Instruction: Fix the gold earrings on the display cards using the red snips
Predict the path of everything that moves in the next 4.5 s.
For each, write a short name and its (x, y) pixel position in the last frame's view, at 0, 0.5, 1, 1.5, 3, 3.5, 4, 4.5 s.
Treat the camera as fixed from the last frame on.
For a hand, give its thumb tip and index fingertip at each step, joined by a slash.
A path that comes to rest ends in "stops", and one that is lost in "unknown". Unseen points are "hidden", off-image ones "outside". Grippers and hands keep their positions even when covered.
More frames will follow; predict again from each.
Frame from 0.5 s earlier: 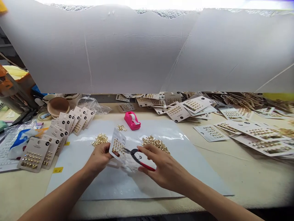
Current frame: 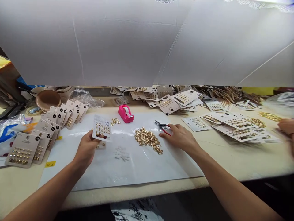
display card with gold earrings: (102, 129) (101, 128) (103, 129) (107, 133) (107, 134) (108, 134) (107, 133) (109, 125)
left hand: (105, 134)/(104, 132) (104, 134)/(103, 132) (107, 139)/(107, 133) (111, 143)/(111, 137) (109, 143)/(111, 143) (105, 144)/(108, 148) (103, 142)/(107, 144) (102, 134)/(98, 126)
right hand: (160, 132)/(168, 126) (130, 137)/(128, 140) (124, 135)/(123, 136) (114, 136)/(112, 137) (112, 139)/(110, 141) (112, 142)/(110, 143) (113, 139)/(112, 136) (114, 133)/(115, 133)

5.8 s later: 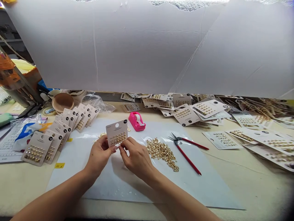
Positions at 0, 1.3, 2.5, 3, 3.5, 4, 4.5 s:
display card with gold earrings: (117, 133) (124, 141) (110, 140) (112, 149) (114, 145) (111, 143) (109, 144)
left hand: (118, 145)/(115, 138) (122, 149)/(122, 140) (119, 147)/(118, 138) (126, 163)/(126, 152) (126, 155)/(128, 144) (123, 150)/(122, 141) (123, 153)/(122, 138)
right hand: (122, 147)/(122, 150) (122, 151)/(117, 150) (152, 143)/(148, 143) (143, 152)/(139, 148) (121, 151)/(126, 154) (180, 149)/(183, 143) (181, 152)/(183, 139)

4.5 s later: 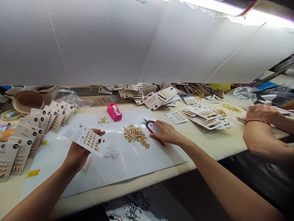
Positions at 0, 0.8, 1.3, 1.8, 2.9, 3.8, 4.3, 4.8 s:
display card with gold earrings: (85, 139) (86, 141) (88, 141) (89, 142) (89, 143) (89, 142) (89, 142) (94, 143)
red-handled snips: (153, 129) (150, 150) (150, 151) (150, 152) (129, 148) (148, 152) (147, 151) (123, 152)
left hand: (99, 143)/(98, 130) (99, 143)/(99, 132) (99, 145)/(100, 134) (100, 145)/(101, 134) (100, 145)/(101, 135) (100, 144)/(102, 135) (100, 144)/(102, 135) (101, 147)/(104, 137)
right hand: (150, 133)/(151, 122) (153, 156)/(150, 146) (157, 157)/(151, 145) (155, 160)/(150, 147) (133, 149)/(129, 146) (153, 160)/(147, 146) (152, 160)/(147, 146) (126, 164)/(123, 143)

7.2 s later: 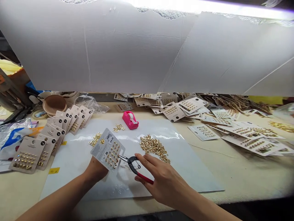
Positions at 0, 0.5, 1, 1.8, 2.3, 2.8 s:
display card with gold earrings: (108, 150) (107, 152) (103, 146) (102, 145) (104, 149) (106, 151)
red-handled snips: (136, 168) (141, 161) (169, 133) (173, 140) stops
left hand: (119, 161)/(115, 157) (118, 151)/(115, 156) (113, 144)/(110, 146) (112, 143)/(108, 144) (114, 145)/(112, 148) (107, 144)/(109, 151)
right hand: (140, 174)/(135, 156) (142, 168)/(138, 148) (166, 135)/(171, 133) (137, 153)/(135, 156) (126, 146)/(127, 145) (122, 148)/(122, 148)

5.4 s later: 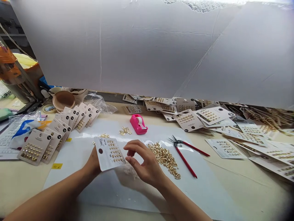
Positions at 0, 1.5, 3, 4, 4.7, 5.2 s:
display card with gold earrings: (109, 153) (100, 122) (115, 134) (124, 138) (129, 147) (128, 149)
left hand: (116, 151)/(113, 153) (101, 133)/(95, 126) (119, 149)/(112, 140) (118, 150)/(116, 141) (122, 155)/(121, 146) (123, 156)/(120, 147)
right hand: (126, 157)/(124, 152) (128, 135)/(121, 137) (121, 148)/(121, 152) (125, 150)/(122, 149) (123, 160)/(118, 154) (123, 161)/(119, 155)

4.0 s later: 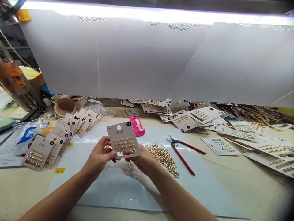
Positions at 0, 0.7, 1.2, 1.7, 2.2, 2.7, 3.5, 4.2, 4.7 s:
display card with gold earrings: (124, 140) (128, 147) (128, 150) (124, 146) (125, 148) (126, 153) (112, 150) stops
red-handled snips: (184, 151) (184, 151) (184, 151) (184, 151) (184, 151) (184, 151) (184, 151) (183, 148) (173, 142)
left hand: (118, 150)/(116, 142) (122, 155)/(121, 147) (123, 156)/(120, 148) (121, 153)/(119, 145) (122, 154)/(120, 146) (123, 153)/(117, 148) (124, 157)/(123, 150) (122, 151)/(124, 147) (120, 149)/(124, 148)
right hand: (124, 151)/(122, 150) (123, 160)/(118, 155) (123, 161)/(119, 156) (123, 158)/(120, 153) (123, 161)/(120, 156) (122, 159)/(122, 157) (136, 157)/(131, 148) (180, 150)/(183, 143) (170, 147)/(167, 143)

